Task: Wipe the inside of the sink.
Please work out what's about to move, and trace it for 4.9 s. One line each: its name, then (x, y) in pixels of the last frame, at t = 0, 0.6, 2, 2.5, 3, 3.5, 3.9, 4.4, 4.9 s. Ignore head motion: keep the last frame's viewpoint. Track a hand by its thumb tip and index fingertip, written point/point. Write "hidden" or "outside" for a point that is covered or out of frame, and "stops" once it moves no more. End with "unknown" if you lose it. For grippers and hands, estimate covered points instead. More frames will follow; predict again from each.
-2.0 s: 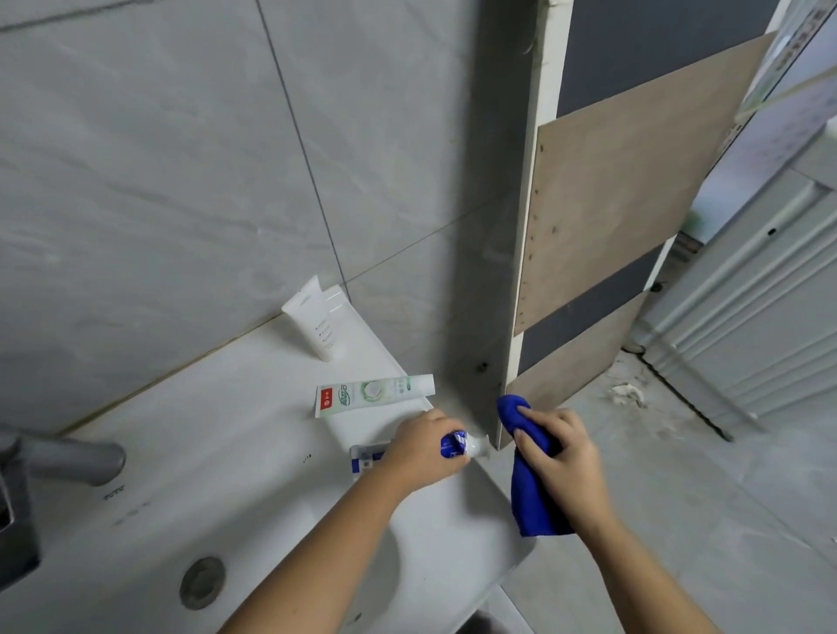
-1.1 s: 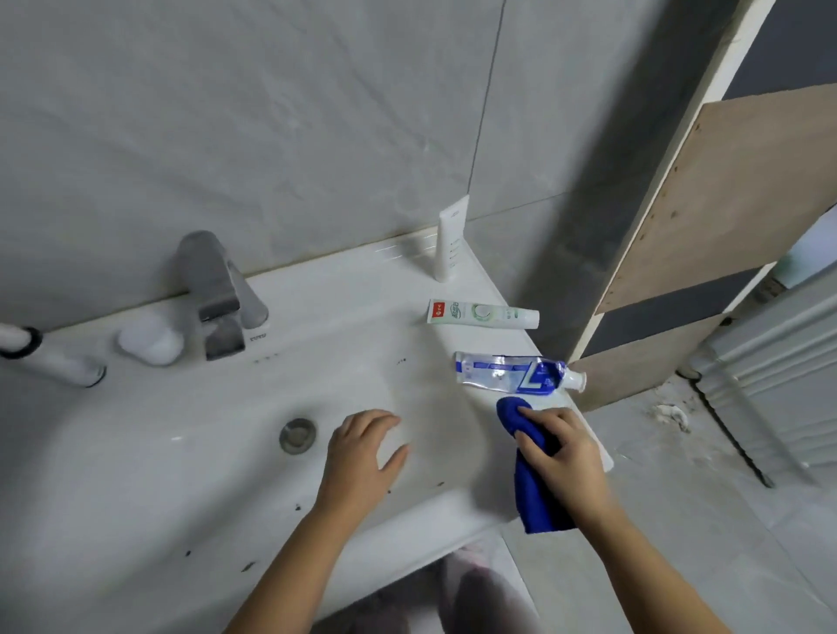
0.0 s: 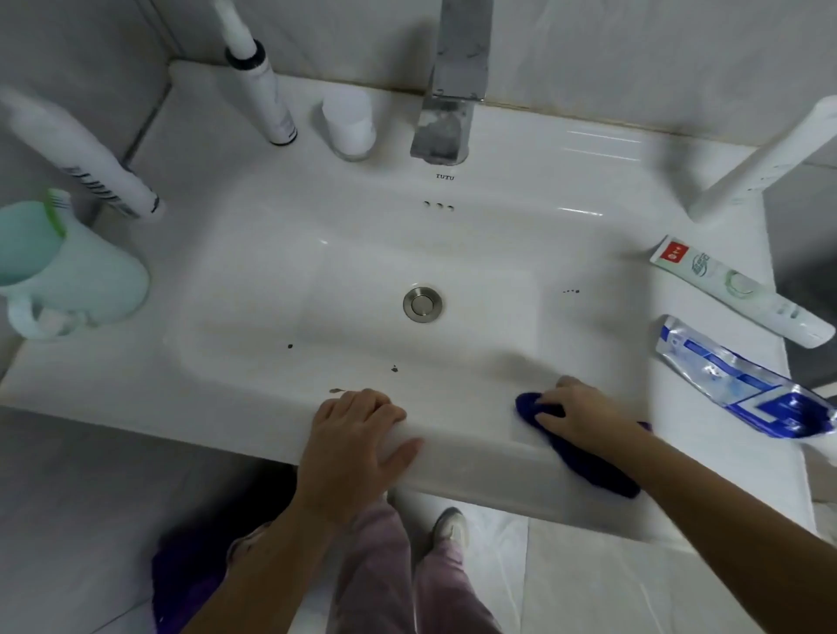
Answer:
blue cleaning cloth: (582, 451) (528, 441) (442, 408) (447, 399) (357, 371) (285, 374) (291, 381) (332, 396) (308, 385)
left hand: (414, 437)/(398, 419) (416, 438)/(398, 424) (267, 400)/(257, 391) (266, 399)/(255, 393) (221, 393)/(190, 370) (221, 397)/(166, 359) stops
right hand: (533, 403)/(530, 392) (483, 415)/(472, 400) (404, 391)/(394, 377) (420, 380)/(417, 360) (328, 353)/(328, 332) (254, 359)/(253, 343) (257, 367)/(253, 351) (291, 386)/(282, 370) (266, 376)/(255, 361)

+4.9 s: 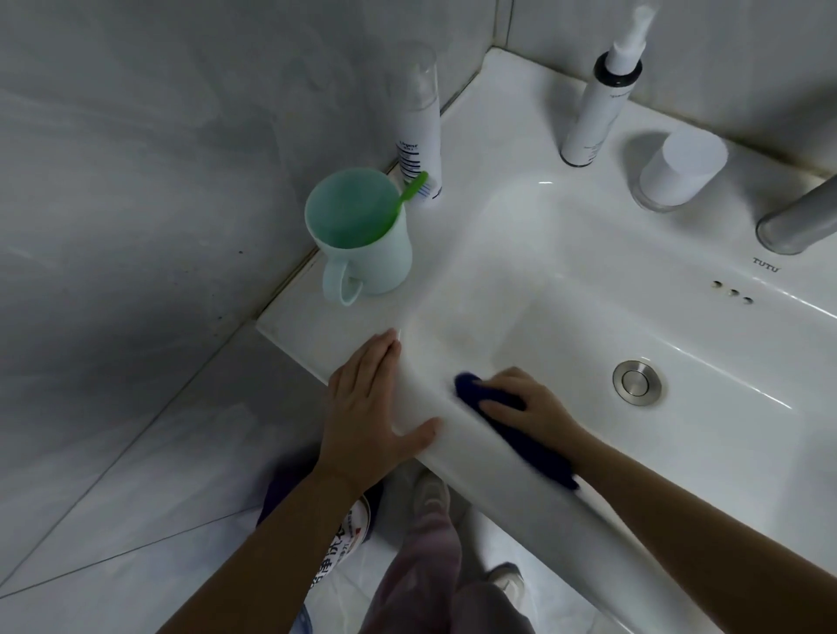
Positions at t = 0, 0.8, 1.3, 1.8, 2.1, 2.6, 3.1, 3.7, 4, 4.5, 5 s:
blue cleaning cloth: (513, 431) (443, 347) (482, 278) (531, 308) (539, 295) (547, 255) (550, 260) (562, 287) (526, 229) (591, 266) (617, 304)
left hand: (437, 409)/(391, 343) (437, 378)/(408, 309) (452, 365)/(425, 300) (480, 285)/(465, 235) (484, 283)/(467, 234) (486, 284)/(469, 233) (486, 286)/(468, 234) (485, 287)/(469, 235) (488, 286)/(472, 237) (527, 330)/(509, 285) (518, 408)/(521, 338)
right hand: (473, 401)/(465, 380) (429, 337)/(431, 310) (482, 249)/(496, 229) (531, 292)/(542, 275) (535, 274)/(547, 261) (554, 248)/(546, 222) (556, 247)/(568, 232) (609, 269)/(619, 282) (557, 210)/(578, 213) (627, 252)/(649, 247) (651, 288)/(675, 281)

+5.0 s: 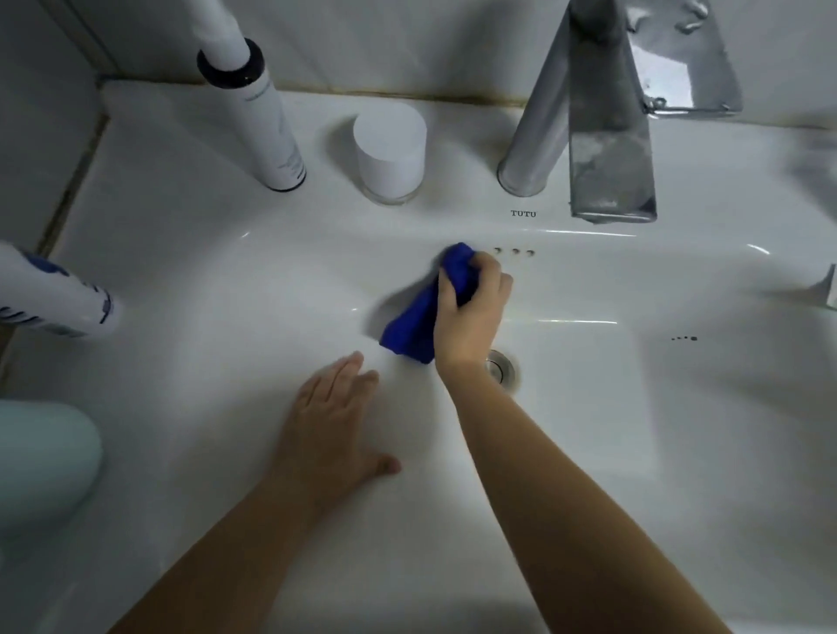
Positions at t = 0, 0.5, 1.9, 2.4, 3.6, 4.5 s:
blue cleaning cloth: (425, 311) (483, 347) (635, 456) (695, 467) (688, 499) (513, 416)
left hand: (392, 482)/(359, 392) (403, 478)/(361, 397) (491, 458)/(437, 390) (494, 463)/(438, 393) (497, 454)/(454, 351) (261, 445)/(196, 395)
right hand: (445, 279)/(463, 261) (511, 310)/(526, 295) (616, 420)/(612, 392) (676, 439)/(673, 402) (653, 488)/(637, 446) (508, 383)/(517, 353)

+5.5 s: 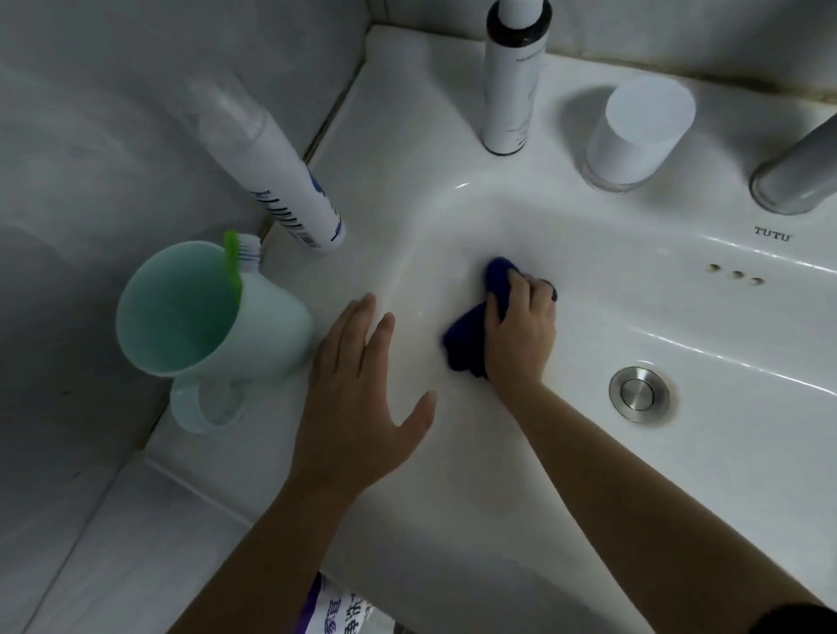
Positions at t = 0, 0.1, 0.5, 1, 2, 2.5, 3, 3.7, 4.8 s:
blue cleaning cloth: (484, 320) (457, 395) (419, 377) (476, 353) (654, 417) (734, 448) (735, 438) (628, 483) (385, 406)
left hand: (428, 385)/(387, 317) (426, 384)/(387, 317) (424, 379)/(384, 319) (424, 383)/(383, 320) (546, 457)/(536, 372) (575, 442)/(537, 371) (573, 444)/(533, 371) (529, 408)/(481, 343) (373, 480)/(318, 401)
right hand: (493, 301)/(511, 282) (458, 368)/(467, 335) (416, 362)/(432, 325) (471, 326)/(492, 300) (646, 403)/(672, 371) (702, 443)/(733, 414) (714, 431)/(734, 395) (613, 475)/(632, 417) (376, 409)/(392, 355)

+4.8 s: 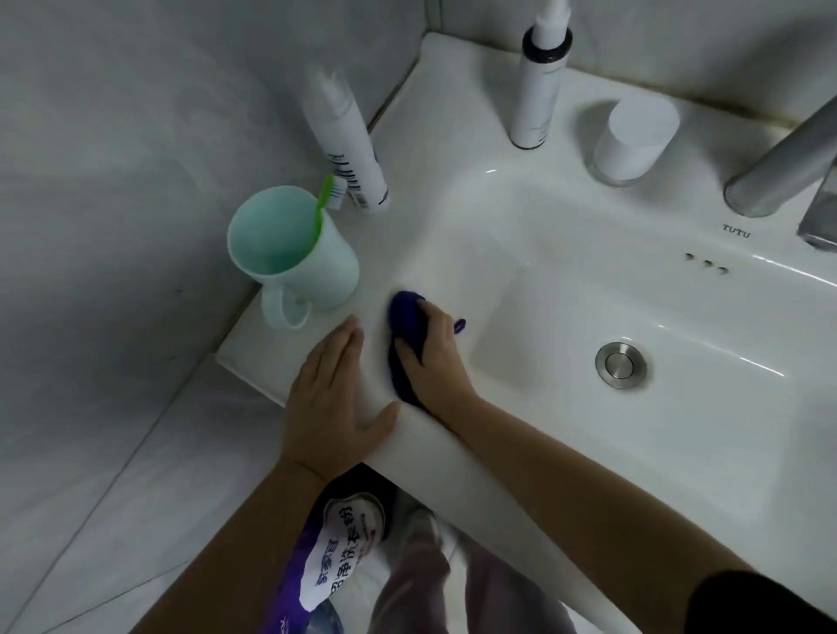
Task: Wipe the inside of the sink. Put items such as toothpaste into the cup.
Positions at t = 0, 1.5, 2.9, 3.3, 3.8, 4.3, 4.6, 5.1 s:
blue cleaning cloth: (407, 345) (641, 520) outside outside outside outside outside outside
left hand: (395, 392)/(356, 330) (495, 465)/(474, 399) (525, 562)/(514, 480) outside/(625, 555) outside outside outside/(679, 519) (337, 360)/(308, 314)
right hand: (400, 345)/(416, 305) (616, 507)/(597, 475) outside/(736, 633) outside outside outside outside (694, 453)/(693, 397)

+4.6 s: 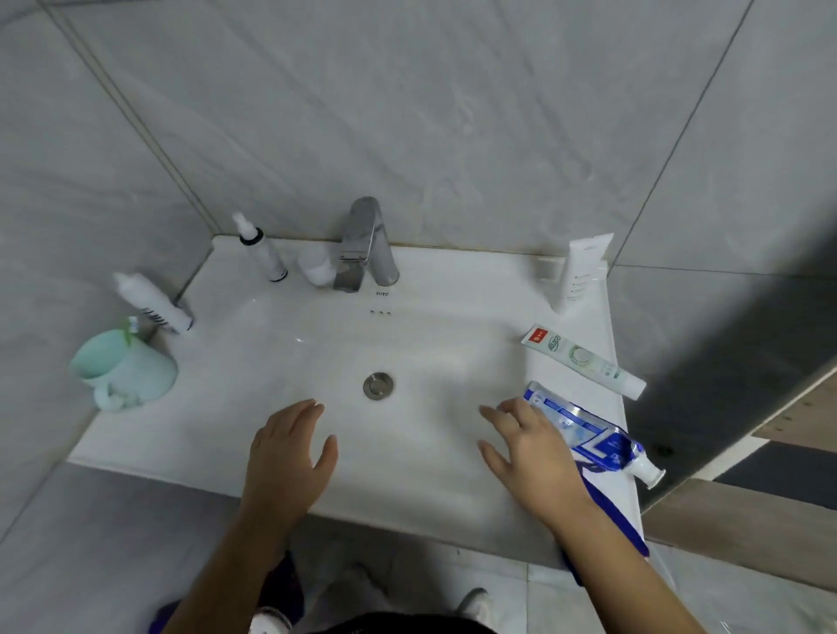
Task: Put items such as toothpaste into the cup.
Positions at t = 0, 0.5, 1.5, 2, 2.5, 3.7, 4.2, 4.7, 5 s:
blue and silver toothpaste tube: (592, 435) (592, 435) (592, 435) (592, 435) (585, 438) (533, 357) (534, 357) (507, 328) (496, 328)
mint green cup with toothbrush: (123, 369) (123, 369) (180, 323) (434, 319) (511, 359) (492, 360) (507, 363) (485, 337) (476, 338)
left hand: (332, 437)/(317, 420) (129, 398)/(119, 388) (135, 357)/(149, 359) (391, 350)/(386, 348) (479, 379)/(476, 375) (452, 364)/(453, 360) (464, 367)/(464, 363) (454, 352)/(453, 346) (451, 356)/(447, 352)
right hand: (482, 453)/(484, 418) (310, 386)/(310, 364) (320, 366)/(323, 340) (555, 409)/(567, 376) (627, 466)/(638, 438) (573, 358)/(585, 336) (557, 339)/(568, 319) (607, 358)/(619, 336) (615, 390)/(628, 370)

